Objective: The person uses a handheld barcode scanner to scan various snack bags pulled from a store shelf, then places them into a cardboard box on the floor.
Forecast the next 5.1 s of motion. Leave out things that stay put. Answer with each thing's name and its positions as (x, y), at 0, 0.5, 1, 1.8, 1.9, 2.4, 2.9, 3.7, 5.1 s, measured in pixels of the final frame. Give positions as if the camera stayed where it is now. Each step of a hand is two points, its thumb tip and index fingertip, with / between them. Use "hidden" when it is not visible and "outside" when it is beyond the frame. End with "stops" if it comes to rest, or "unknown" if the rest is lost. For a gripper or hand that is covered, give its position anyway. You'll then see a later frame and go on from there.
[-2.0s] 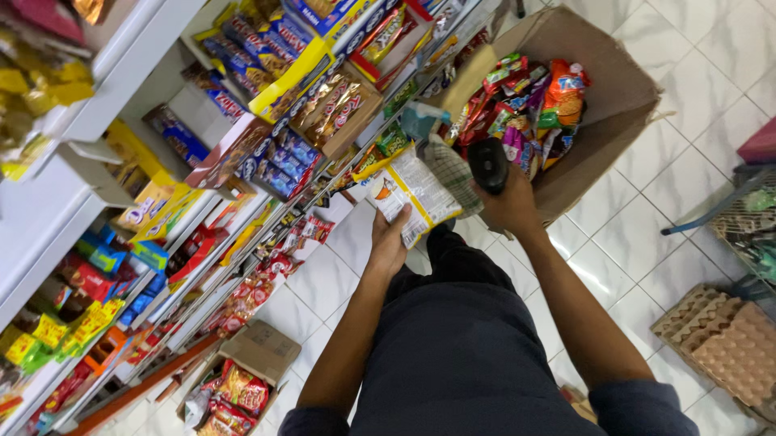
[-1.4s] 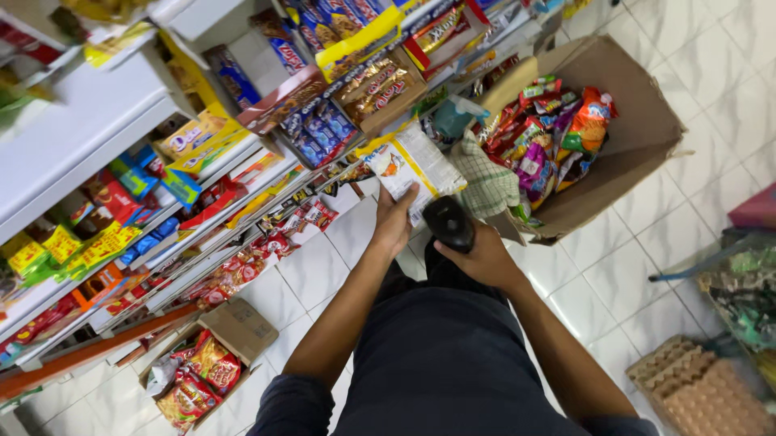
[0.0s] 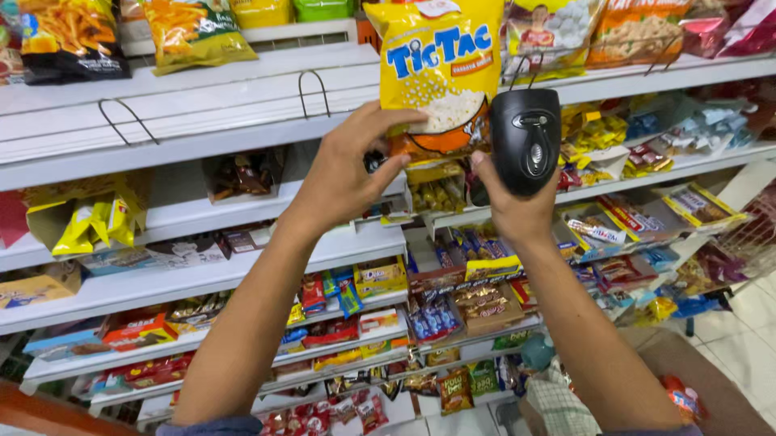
black handheld barcode scanner: (525, 139) (500, 93) (489, 105) (512, 121) (542, 124) (657, 359) outside outside outside
yellow TicTac snack bag: (436, 75) outside outside outside outside hidden hidden hidden hidden
purple TicTac snack bag: (613, 435) (613, 435) (613, 435) (613, 435) (613, 435) (613, 435) (613, 435) outside (581, 428)
left hand: (406, 162)/(423, 114) (438, 5)/outside (451, 36)/(437, 10) (497, 34)/(486, 29) (514, 59)/(515, 37) (623, 344)/(631, 330) outside outside (591, 433)/(578, 417)
right hand: (475, 155)/(498, 137) (479, 114)/(507, 68) (472, 127)/(505, 74) (489, 145)/(522, 80) (510, 149)/(539, 105) (622, 366)/(633, 352) outside outside outside/(614, 428)

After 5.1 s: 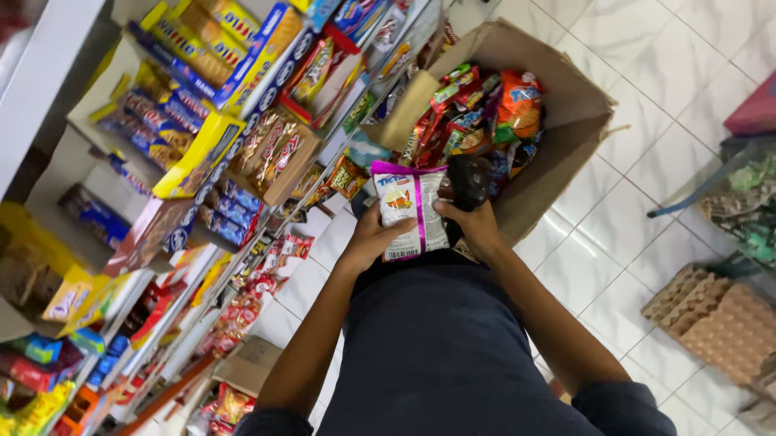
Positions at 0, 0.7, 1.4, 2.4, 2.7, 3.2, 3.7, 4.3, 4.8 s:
black handheld barcode scanner: (467, 180) (423, 194) (383, 226) (399, 212) (408, 204) (397, 201) (381, 253) (313, 281) (129, 286)
purple TicTac snack bag: (410, 211) (350, 221) (354, 217) (331, 234) (327, 232) (315, 233) (302, 235) (257, 262) outside
green checkered cloth: hidden (394, 207) (371, 208) (366, 224) (357, 227) (364, 208) (367, 222) stops
left hand: (414, 222)/(406, 198) (356, 225)/(346, 211) (377, 235)/(357, 203) (323, 245)/(342, 230) (325, 245)/(330, 228) (325, 246)/(312, 225) (318, 245)/(301, 222) (289, 267)/(255, 248) outside
right hand: (436, 206)/(442, 184) (417, 218)/(426, 197) (391, 238)/(382, 217) (384, 235)/(375, 216) (394, 229)/(403, 212) (400, 217)/(403, 196) (373, 279)/(381, 268) (299, 302)/(302, 275) (134, 334)/(98, 268)

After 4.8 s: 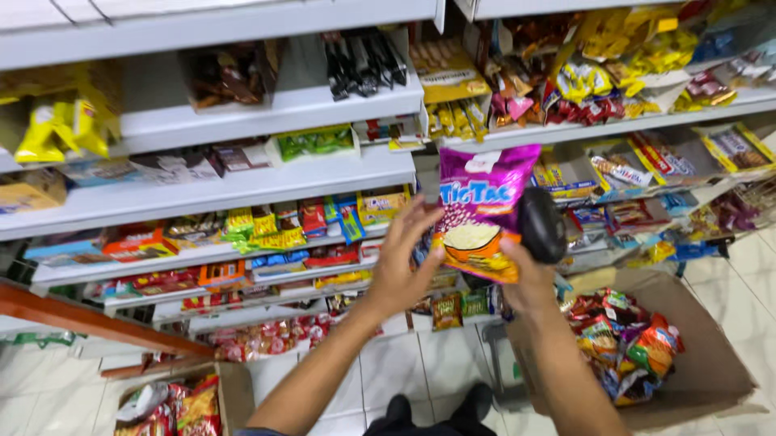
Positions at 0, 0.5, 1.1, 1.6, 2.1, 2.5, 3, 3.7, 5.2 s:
black handheld barcode scanner: (541, 225) (609, 79) (616, 1) outside outside (573, 3) (631, 23) (656, 308) (613, 376)
purple TicTac snack bag: (481, 212) outside outside outside outside outside outside hidden hidden
orange-red TicTac snack bag: (654, 346) (654, 346) (654, 346) (654, 346) (654, 346) (654, 346) (654, 346) (654, 346) (591, 345)
left hand: (440, 252)/(440, 213) (458, 111)/(481, 62) outside outside outside outside outside (608, 297)/(617, 279) (577, 336)/(565, 353)
right hand: (503, 246)/(512, 212) (576, 90)/(591, 48) (565, 15)/outside (547, 5)/outside (543, 13)/outside (539, 16)/outside (566, 31)/outside (623, 305)/(629, 292) (594, 373)/(593, 370)

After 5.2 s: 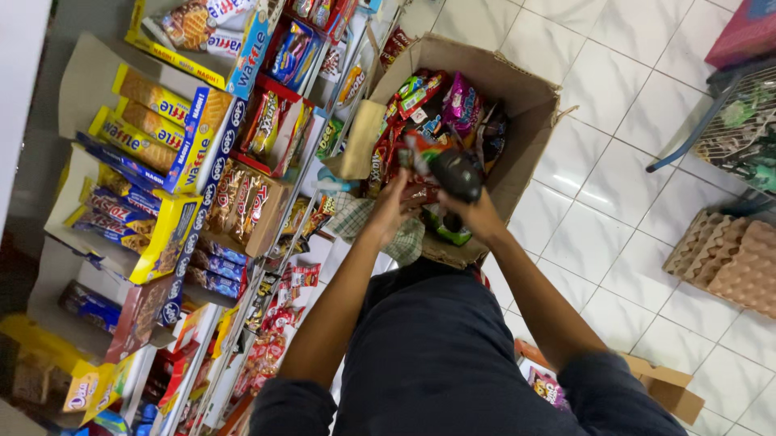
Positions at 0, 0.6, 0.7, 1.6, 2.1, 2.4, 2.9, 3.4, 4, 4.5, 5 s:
black handheld barcode scanner: (456, 176) (439, 169) (429, 156) (380, 206) (380, 204) (388, 189) (286, 270) (285, 331) (329, 338) (408, 264) (397, 202)
orange-red TicTac snack bag: (422, 157) (383, 187) (385, 201) (349, 230) (330, 244) (321, 247) (297, 301) (269, 359) (274, 361) (347, 302) (343, 274)
green checkered cloth: (382, 226) (382, 226) (380, 225) (363, 216) (355, 212) (358, 227) (259, 317) (259, 384) (296, 384) (367, 302) (366, 223)
left hand: (402, 170)/(415, 177) (387, 207)/(377, 187) (386, 218)/(373, 192) (348, 248)/(334, 237) (340, 254)/(340, 240) (334, 262)/(309, 243) (316, 306)/(291, 282) (289, 363)/(256, 338) (288, 372)/(260, 342) (344, 321)/(331, 284) (334, 283)/(331, 260)
right hand: (438, 199)/(439, 183) (420, 196)/(423, 178) (405, 184)/(413, 170) (365, 241)/(369, 219) (386, 214)/(383, 186) (380, 219)/(388, 206) (283, 295)/(284, 273) (284, 353)/(283, 334) (325, 358)/(324, 337) (390, 281)/(399, 262) (405, 216)/(403, 191)

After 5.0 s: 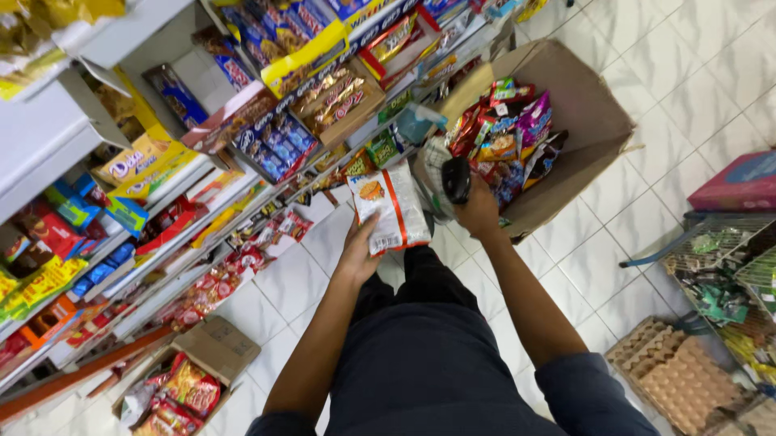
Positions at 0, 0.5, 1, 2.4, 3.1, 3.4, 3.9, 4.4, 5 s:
black handheld barcode scanner: (456, 180) (426, 235) (375, 254) hidden hidden hidden hidden outside (470, 183)
orange-red TicTac snack bag: (389, 210) (356, 199) (323, 204) hidden hidden hidden hidden hidden hidden
green checkered cloth: (433, 176) (426, 197) (426, 197) (426, 197) (426, 197) (426, 197) (426, 197) (426, 197) (430, 185)
left hand: (376, 215)/(377, 199) (365, 215)/(357, 198) (338, 225)/(327, 204) unknown
right hand: (456, 196)/(466, 173) (412, 259)/(414, 254) (359, 279)/(366, 262) unknown

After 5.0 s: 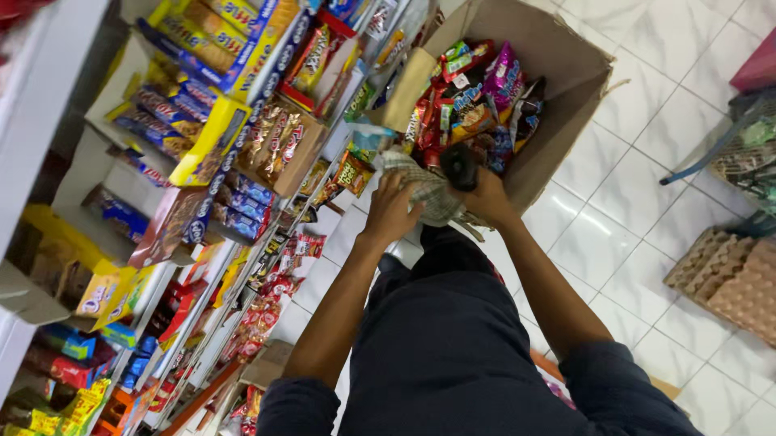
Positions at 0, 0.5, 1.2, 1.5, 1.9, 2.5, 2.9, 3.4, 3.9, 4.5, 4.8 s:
black handheld barcode scanner: (460, 167) (442, 183) (456, 134) (468, 133) (512, 138) (456, 106) (438, 118) (415, 149) (430, 163) (389, 208) (326, 222)
black TicTac snack bag: (469, 108) (469, 108) (479, 103) (478, 101) (483, 110) (403, 137) (392, 154) (383, 180) (373, 188) (327, 234) (302, 273)
green checkered cloth: (418, 185) (417, 192) (440, 208) (444, 207) (439, 205) (439, 205) (439, 205) (434, 206) (441, 195) (370, 206) (330, 239)
left hand: (423, 203)/(420, 180) (424, 203)/(421, 190) (435, 188)/(435, 166) (437, 184)/(433, 162) (446, 171)/(428, 144) (404, 151)/(402, 143) (374, 156)/(385, 159) (408, 187)/(362, 163) (370, 199)/(362, 178) (350, 230)/(328, 205) (333, 277)/(313, 244)
right hand: (445, 189)/(456, 166) (438, 207)/(441, 190) (447, 148)/(455, 127) (458, 148)/(467, 130) (494, 156)/(495, 142) (436, 146)/(442, 130) (418, 153)/(420, 130) (405, 172)/(399, 155) (429, 186)/(429, 163) (389, 238)/(383, 215) (323, 250)/(323, 227)

